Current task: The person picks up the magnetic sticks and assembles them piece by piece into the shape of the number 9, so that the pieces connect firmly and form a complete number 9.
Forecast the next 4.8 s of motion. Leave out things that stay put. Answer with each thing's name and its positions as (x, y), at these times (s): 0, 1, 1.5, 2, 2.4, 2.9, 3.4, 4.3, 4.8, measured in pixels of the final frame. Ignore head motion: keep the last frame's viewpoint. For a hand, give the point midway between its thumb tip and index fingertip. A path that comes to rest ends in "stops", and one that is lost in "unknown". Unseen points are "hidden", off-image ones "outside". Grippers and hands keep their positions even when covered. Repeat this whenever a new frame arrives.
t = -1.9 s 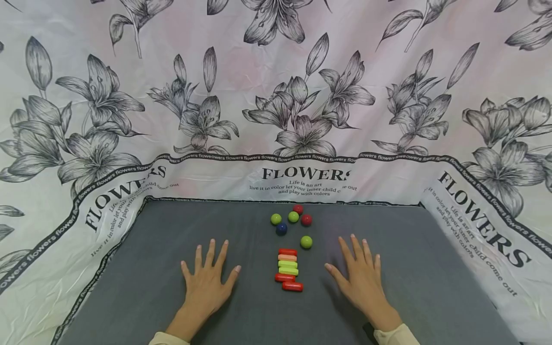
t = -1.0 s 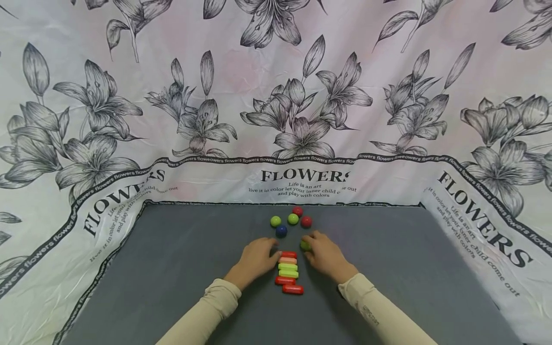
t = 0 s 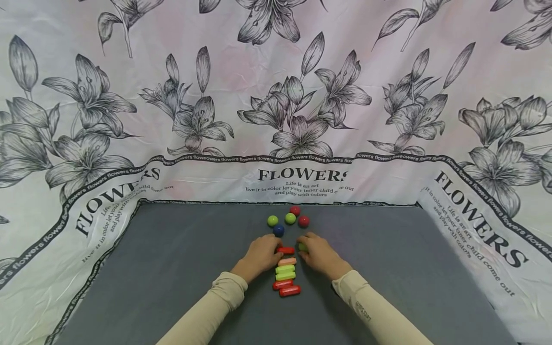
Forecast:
green magnetic ball: (273, 221) (273, 221) (273, 221) (273, 221) (273, 221) (272, 221) (265, 222) (270, 238) (273, 248)
left hand: (287, 251) (287, 248) (289, 249) (275, 215) (280, 219) (278, 220) (273, 223) unknown

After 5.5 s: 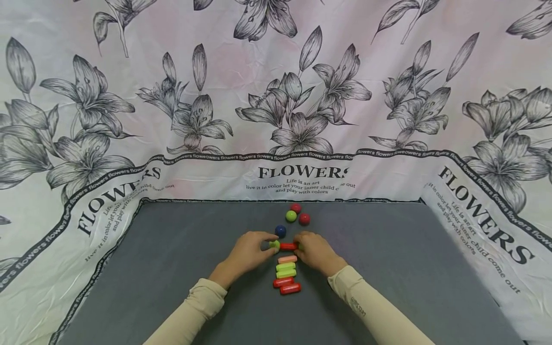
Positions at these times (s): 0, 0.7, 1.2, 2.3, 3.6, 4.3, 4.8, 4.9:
pink magnetic stick: (287, 259) (288, 259) (288, 259) (281, 258) (262, 251) (270, 255) stops
left hand: (283, 243) (290, 258) (292, 257) (287, 255) (267, 251) (275, 251) stops

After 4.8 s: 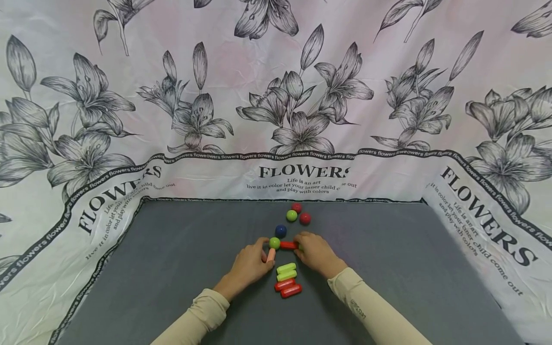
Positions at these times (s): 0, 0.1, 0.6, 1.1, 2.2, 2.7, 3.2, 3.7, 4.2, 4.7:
red magnetic ball: (305, 218) (305, 218) (305, 218) (305, 218) (304, 218) (304, 218) (307, 219) (296, 226) (277, 265) (272, 272)
right hand: (299, 248) (299, 248) (299, 248) (299, 242) (310, 210) (307, 213) (308, 218) (298, 225) (277, 265) (272, 271)

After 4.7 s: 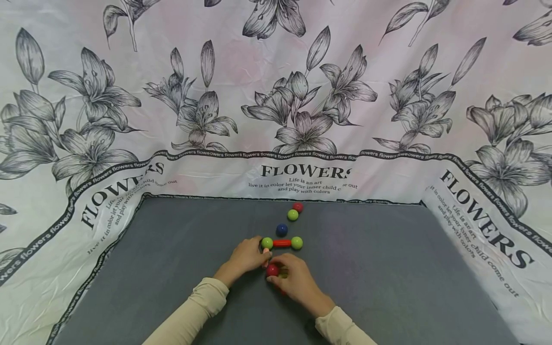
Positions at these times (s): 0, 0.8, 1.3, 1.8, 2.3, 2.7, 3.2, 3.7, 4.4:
right hand: (273, 269) (267, 272) (267, 270) (286, 257) (292, 255) (292, 258) (291, 259) stops

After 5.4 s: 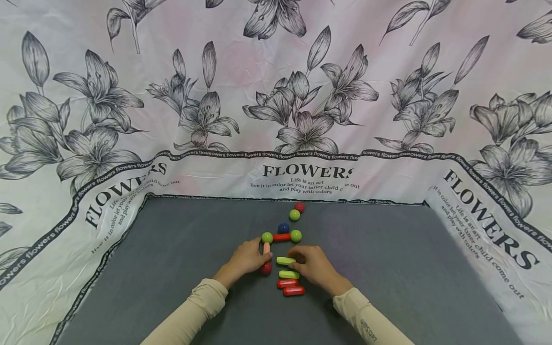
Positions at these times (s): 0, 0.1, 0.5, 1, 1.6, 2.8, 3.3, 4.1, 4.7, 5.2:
left hand: (270, 245) (270, 245) (271, 247) (271, 247) (271, 247) (272, 249) (271, 247) (272, 229) (278, 232) (279, 236)
right hand: (292, 260) (291, 260) (288, 262) (287, 265) (287, 265) (287, 262) (294, 264) (296, 273) stops

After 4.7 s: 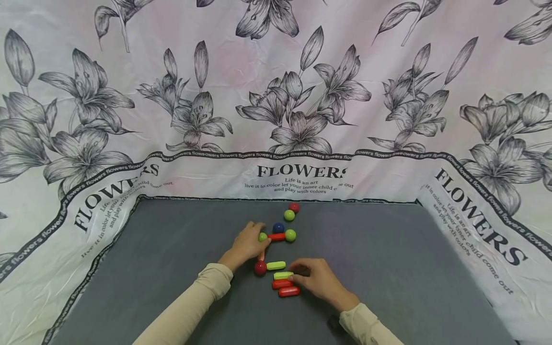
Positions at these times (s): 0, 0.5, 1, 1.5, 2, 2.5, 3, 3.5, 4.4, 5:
yellow-green magnetic stick: (284, 275) (283, 275) (282, 277) (286, 275) (295, 255) (296, 249) (296, 247) (297, 246) (294, 249) (293, 252)
right hand: (291, 273) (288, 272) (287, 275) (291, 274) (299, 256) (300, 249) (300, 247) (301, 246) (298, 249) (296, 252)

